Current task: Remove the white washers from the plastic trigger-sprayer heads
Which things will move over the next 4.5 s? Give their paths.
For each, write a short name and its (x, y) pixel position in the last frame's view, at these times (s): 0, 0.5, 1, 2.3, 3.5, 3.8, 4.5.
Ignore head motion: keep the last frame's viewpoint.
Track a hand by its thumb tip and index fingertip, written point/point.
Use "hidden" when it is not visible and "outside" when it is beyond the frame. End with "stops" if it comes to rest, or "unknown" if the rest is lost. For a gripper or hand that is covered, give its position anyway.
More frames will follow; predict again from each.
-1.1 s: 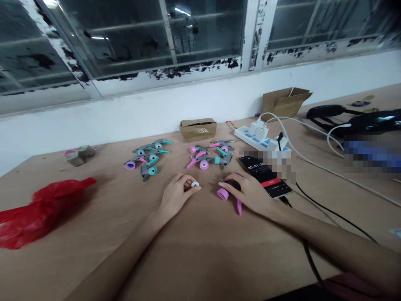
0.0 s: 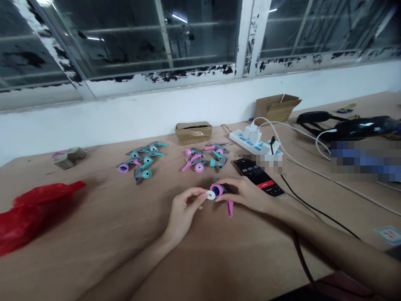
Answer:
pink and grey sprayer head: (221, 192) (220, 199) (220, 203) stops
white washer: (211, 195) (215, 197) (215, 203) (213, 204) (213, 207) (212, 205) hidden
left hand: (207, 194)/(208, 194) (210, 193)/(212, 196) (214, 199)/(216, 203) (208, 208)/(213, 205) (209, 207)/(213, 208) (208, 211)/(213, 211) (208, 207)/(209, 213)
right hand: (218, 201)/(212, 189) (218, 213)/(214, 200) (217, 216)/(212, 202) (216, 217)/(211, 204) (215, 220)/(210, 205) (215, 218)/(209, 204) (215, 217)/(208, 201)

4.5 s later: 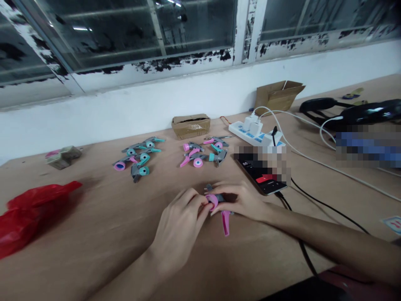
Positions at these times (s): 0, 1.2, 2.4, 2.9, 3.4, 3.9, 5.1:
pink and grey sprayer head: (219, 201) (219, 199) (200, 168) stops
teal and grey sprayer head: (140, 171) (140, 171) (139, 174) (164, 194) (136, 175) stops
pink and grey sprayer head: (122, 165) (122, 165) (122, 165) (122, 165) (124, 166) (111, 174) (212, 194)
left hand: (207, 204)/(208, 210) (207, 203)/(206, 205) (150, 175)/(144, 165) (172, 198)/(167, 185) (130, 167)/(126, 161) (114, 170)/(110, 166) (202, 206)/(204, 204)
right hand: (214, 214)/(207, 198) (214, 210)/(209, 196) (203, 164)/(203, 162) (194, 199)/(193, 186) (192, 216)/(192, 213) (192, 212)/(193, 208) (206, 179)/(205, 196)

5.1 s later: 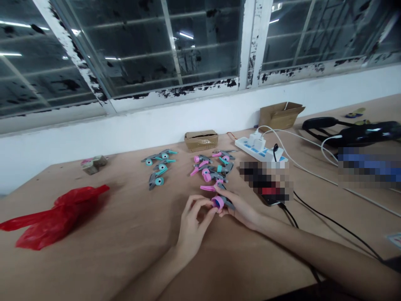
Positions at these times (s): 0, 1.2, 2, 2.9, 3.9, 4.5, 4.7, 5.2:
teal and grey sprayer head: (157, 180) (157, 180) (157, 180) (165, 199) (166, 196) stops
pink and grey sprayer head: (221, 201) (226, 196) (221, 207) (221, 206) (226, 195) (225, 192) (228, 193) (225, 196)
left hand: (213, 209)/(214, 209) (213, 211)/(214, 208) (217, 214)/(221, 205) (168, 196)/(169, 189) (185, 158)/(180, 156) (226, 191)/(227, 179) (230, 192)/(230, 181) (229, 194)/(228, 186)
right hand: (217, 186)/(215, 201) (221, 187)/(221, 197) (213, 194)/(210, 204) (212, 191)/(211, 200) (220, 184)/(214, 189) (222, 182)/(220, 185) (224, 182)/(222, 187) (224, 180)/(219, 191)

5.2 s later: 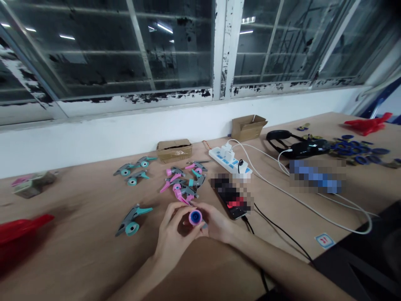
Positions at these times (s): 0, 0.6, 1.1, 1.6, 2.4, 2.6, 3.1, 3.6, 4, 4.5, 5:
pink and grey sprayer head: (195, 217) (177, 237) (178, 237) (184, 240) (187, 242) (188, 243) (186, 239) (187, 243) (186, 242) (187, 244) (188, 245)
left hand: (196, 221)/(196, 212) (180, 242)/(179, 231) (179, 241)/(179, 231) (183, 244)/(187, 232) (188, 246)/(194, 228) (187, 246)/(193, 232) (185, 245)/(189, 235) (187, 247)/(190, 232) (184, 245)/(191, 229) (187, 247)/(190, 234) (190, 249)/(192, 237)
right hand: (193, 204)/(188, 215) (251, 239)/(248, 229) (221, 267)/(218, 250) (221, 249)/(219, 250) (195, 271)/(193, 248) (193, 271)/(192, 246) (201, 256)/(197, 241) (195, 264)/(192, 241) (199, 259)/(195, 242) (193, 270)/(191, 244) (195, 266)/(190, 248)

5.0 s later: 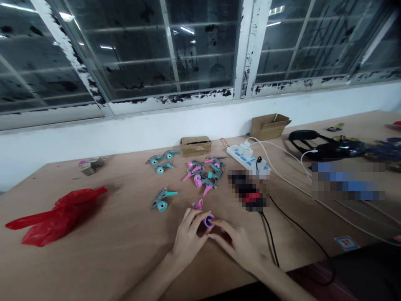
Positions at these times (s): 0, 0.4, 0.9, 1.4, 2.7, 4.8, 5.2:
pink and grey sprayer head: (208, 221) (208, 221) (208, 220) (218, 215) (222, 216) (135, 182) (135, 182)
left hand: (209, 224)/(212, 215) (207, 224)/(211, 214) (210, 224)/(210, 216) (224, 220)/(222, 212) (217, 195)/(220, 190) (165, 205)/(164, 192) (166, 206)/(164, 193)
right hand: (214, 237)/(209, 223) (214, 236)/(209, 224) (224, 230)/(223, 215) (226, 224)/(219, 209) (226, 223)/(220, 209) (210, 156)/(211, 153) (206, 149)/(206, 146)

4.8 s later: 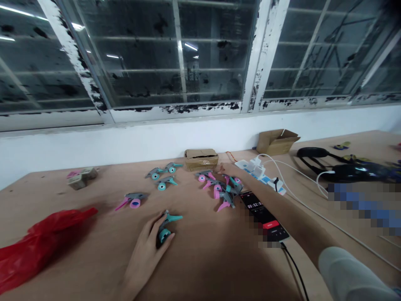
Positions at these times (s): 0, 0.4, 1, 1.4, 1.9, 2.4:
teal and grey sprayer head: (164, 230) (163, 229) (168, 234) (176, 240) (183, 245) (184, 246)
metal tweezers: hidden hidden (233, 164) (228, 174) (232, 217) (237, 256)
left hand: (170, 233)/(168, 215) (170, 233)/(168, 216) (177, 237)/(173, 222) (183, 243)/(179, 228) (191, 270)/(192, 233) (188, 256)/(191, 241)
right hand: (218, 171)/(218, 167) (214, 163)/(214, 159) (243, 150)/(241, 151) (239, 162)/(239, 162) (236, 211)/(239, 202) (253, 267)/(248, 260)

